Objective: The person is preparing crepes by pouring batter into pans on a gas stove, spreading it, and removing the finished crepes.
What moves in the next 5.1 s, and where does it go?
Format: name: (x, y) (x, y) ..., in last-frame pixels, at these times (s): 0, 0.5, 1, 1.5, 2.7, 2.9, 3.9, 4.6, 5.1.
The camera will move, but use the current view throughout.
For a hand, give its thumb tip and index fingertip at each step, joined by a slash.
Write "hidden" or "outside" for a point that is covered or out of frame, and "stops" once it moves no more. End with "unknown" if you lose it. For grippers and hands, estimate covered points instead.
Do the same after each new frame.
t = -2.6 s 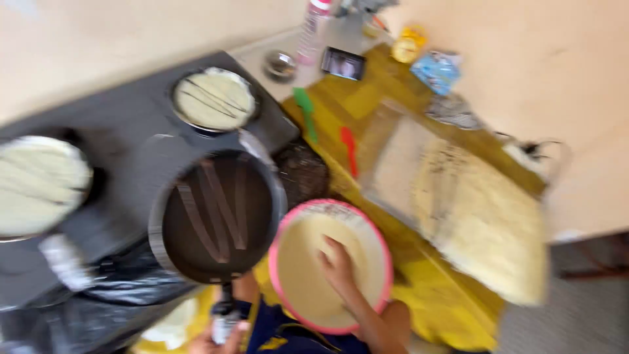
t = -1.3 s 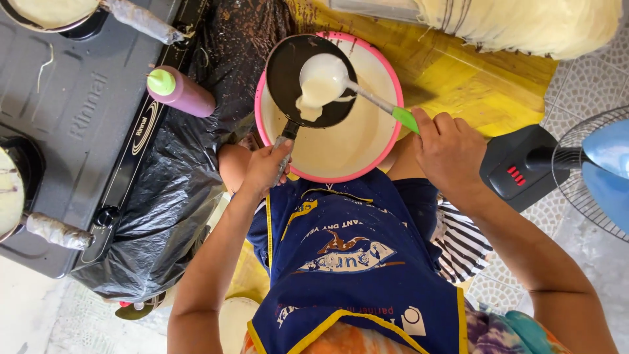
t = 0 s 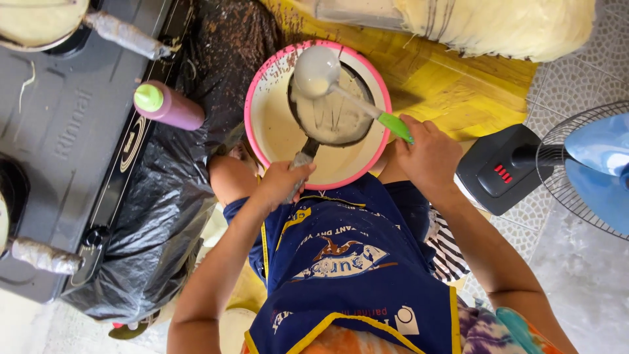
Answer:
small frying pan with wrapped handle: (331, 104) (305, 90) (310, 114) (283, 100) outside (4, 22) stops
small frying pan with wrapped handle: (41, 18) (41, 18) (41, 18) (41, 18) outside outside (164, 28) (165, 171) (301, 124)
ladle with green handle: (351, 96) (385, 91) (358, 154) (380, 161) stops
purple squeeze bottle with green cap: (169, 106) (169, 106) (169, 106) (169, 106) (169, 106) (169, 106) hidden (214, 113) (332, 130)
crepe with chocolate stripes: hidden hidden hidden hidden (43, 1) (27, 17) stops
crepe with chocolate stripes: (41, 17) (41, 17) (41, 17) (41, 17) outside outside outside stops
left hand: (312, 164)/(304, 179) (289, 167)/(275, 175) (266, 176)/(265, 181) (263, 176)/(265, 177) (104, 20)/(137, 28) (146, 34)/(195, 39) (290, 157)/(275, 140) (212, 246)/(219, 268) (299, 195)/(292, 213)
right hand: (402, 139)/(404, 116) (429, 136)/(435, 119) (375, 161)/(385, 161) (338, 100)/(342, 95) (427, 93)/(401, 87) (449, 91)/(445, 84) (273, 125)/(271, 157) (207, 143)/(202, 92) (350, 145)/(347, 120)

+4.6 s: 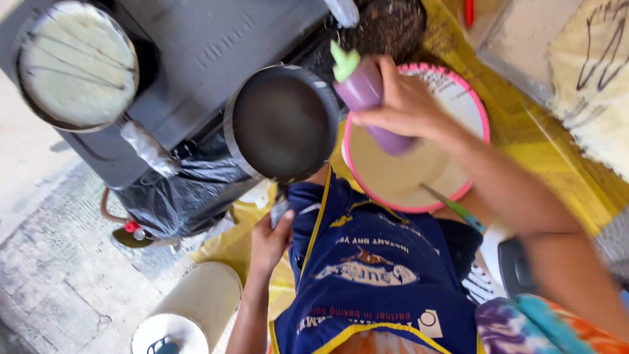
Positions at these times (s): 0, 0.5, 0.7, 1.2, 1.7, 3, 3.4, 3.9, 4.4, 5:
small frying pan with wrapped handle: (282, 123) (428, 144) (427, 143) (155, 104) (359, 113) (399, 100) (419, 80) (446, 135) (451, 128) (429, 142)
ladle with green handle: (450, 205) (450, 205) (450, 205) (442, 200) (434, 195) (482, 114) (473, 138) (477, 134) (513, 137) (434, 190)
purple squeeze bottle with green cap: (371, 98) (457, 165) (474, 192) (326, 63) (303, 64) stops
left hand: (290, 212)/(286, 234) (386, 205)/(370, 217) (383, 207)/(373, 216) (252, 210)/(237, 212) (327, 204)/(317, 216) (356, 158)/(353, 177) (390, 166)/(386, 179) (396, 178)/(378, 189) (392, 181)/(378, 190) (365, 171)/(351, 178)
right hand: (352, 122)/(371, 73) (469, 187)/(475, 163) (476, 202)/(485, 173) (312, 93)/(339, 48) (432, 201)/(427, 194) (519, 184)/(528, 158) (520, 208)/(524, 183) (498, 197)/(512, 176) (522, 204)/(541, 190) (450, 217)/(446, 211)

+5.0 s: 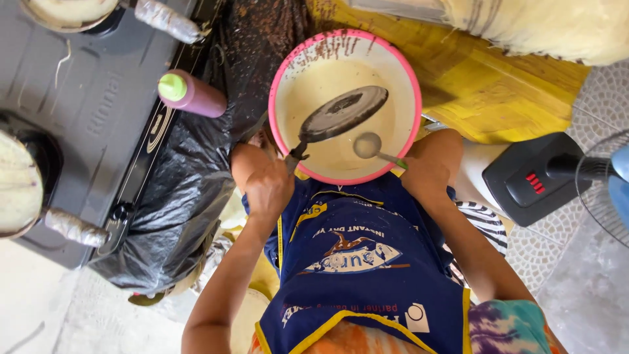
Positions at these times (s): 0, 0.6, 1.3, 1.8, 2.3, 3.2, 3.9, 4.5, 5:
small frying pan with wrapped handle: (344, 113) (333, 99) (185, 42) (3, 179) (22, 188) stops
small frying pan with wrapped handle: (17, 184) (17, 184) outside (285, 43) outside (145, 48) (199, 162) (345, 124) (234, 125)
ladle with green handle: (381, 153) (401, 168) stops
purple squeeze bottle with green cap: (192, 94) (192, 94) (192, 94) (192, 94) (192, 94) hidden (235, 105) (368, 128) (305, 70)
crepe with chocolate stripes: (17, 184) (17, 184) outside (285, 44) (352, 24) outside stops
left hand: (291, 167)/(281, 179) (299, 163)/(301, 171) (185, 173)/(199, 176) (70, 218)/(95, 218) unknown
right hand: (406, 172)/(403, 168) (290, 179)/(284, 167) (17, 227)/(24, 224) (367, 149)/(339, 137) (510, 68)/(542, 22) (281, 142)/(267, 154) (225, 131)/(234, 77) (384, 151)/(383, 118) (289, 95)/(301, 41)

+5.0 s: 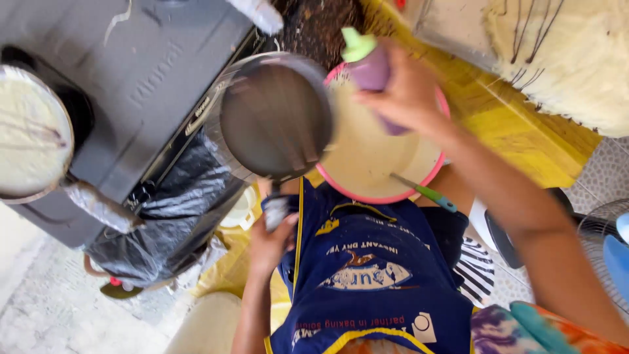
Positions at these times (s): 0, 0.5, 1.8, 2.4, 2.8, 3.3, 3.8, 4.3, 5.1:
small frying pan with wrapped handle: (258, 12) (258, 12) (258, 12) (258, 12) (258, 12) (258, 12) (258, 12) (258, 12) outside
small frying pan with wrapped handle: (272, 118) (185, 132) (357, 90) (368, 73) (407, 123) (429, 115) (430, 110) (401, 130) (354, 99)
ladle with green handle: (424, 192) hidden (420, 92) (419, 109) (428, 106) (463, 108) (422, 162) (405, 179) (422, 190)
purple squeeze bottle with green cap: (374, 79) hidden (241, 83) stops
left hand: (293, 216)/(286, 227) (266, 237)/(259, 241) (323, 149)/(315, 165) (356, 166)/(352, 174) (359, 157)/(348, 171) (365, 185)/(356, 189) (344, 166)/(322, 172) (327, 173)/(321, 177) (335, 167)/(325, 182)
right hand: (352, 100)/(375, 50) (296, 139)/(305, 101) (493, 148)/(477, 123) (502, 165)/(479, 137) (479, 159)/(479, 135) (504, 170)/(513, 146) (455, 184)/(456, 177) (422, 200)/(424, 186) outside

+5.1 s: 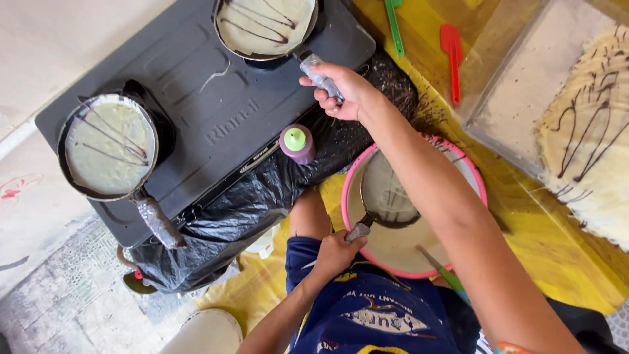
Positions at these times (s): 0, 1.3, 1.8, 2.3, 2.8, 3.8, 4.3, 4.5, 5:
small frying pan with wrapped handle: (265, 20) (627, 167) outside (297, 121) (482, 53) outside outside outside (224, 126)
small frying pan with wrapped handle: (393, 187) (319, 32) stops
crepe with chocolate stripes: (265, 20) hidden outside outside (599, 157) (605, 163) (583, 167) stops
left hand: (362, 235)/(350, 245) (390, 229)/(399, 244) (404, 229)/(405, 228) (354, 253)/(343, 239) (459, 188)/(447, 180) (615, 133)/(624, 116) (625, 123)/(625, 97) (621, 116)/(614, 95) (294, 239)/(288, 223)
right hand: (314, 67)/(304, 82) (599, 250)/outside outside (361, 232)/(356, 250) outside outside outside outside (383, 189)/(388, 154)

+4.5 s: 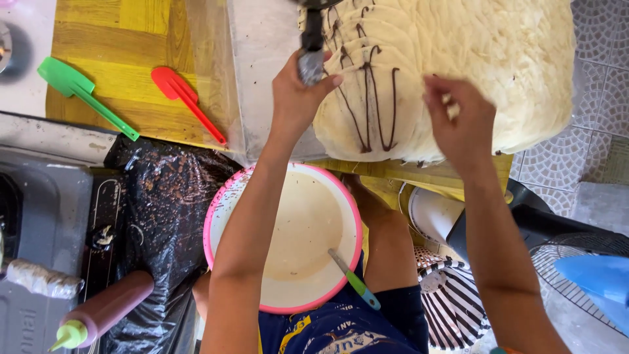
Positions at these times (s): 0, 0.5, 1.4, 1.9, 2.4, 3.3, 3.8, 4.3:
small frying pan with wrapped handle: (316, 5) outside (274, 286) (275, 292) outside (243, 258) (248, 256) (215, 258)
ladle with green handle: (354, 278) (354, 278) (354, 278) (354, 278) (350, 269) (343, 252) (280, 304) (228, 309)
purple squeeze bottle with green cap: (106, 309) (106, 309) (293, 316) (338, 328) (105, 318) (97, 321) stops
left hand: (340, 80)/(324, 57) outside outside outside outside (247, 331)/(233, 346) (237, 315)/(243, 325) (223, 330)/(243, 334)
right hand: (425, 96)/(423, 83) (216, 282)/(190, 254) (308, 343)/(303, 292) (344, 340)/(344, 306) (123, 339)/(110, 294) (382, 259)/(382, 253) (362, 321)/(343, 306) (331, 323)/(302, 313)

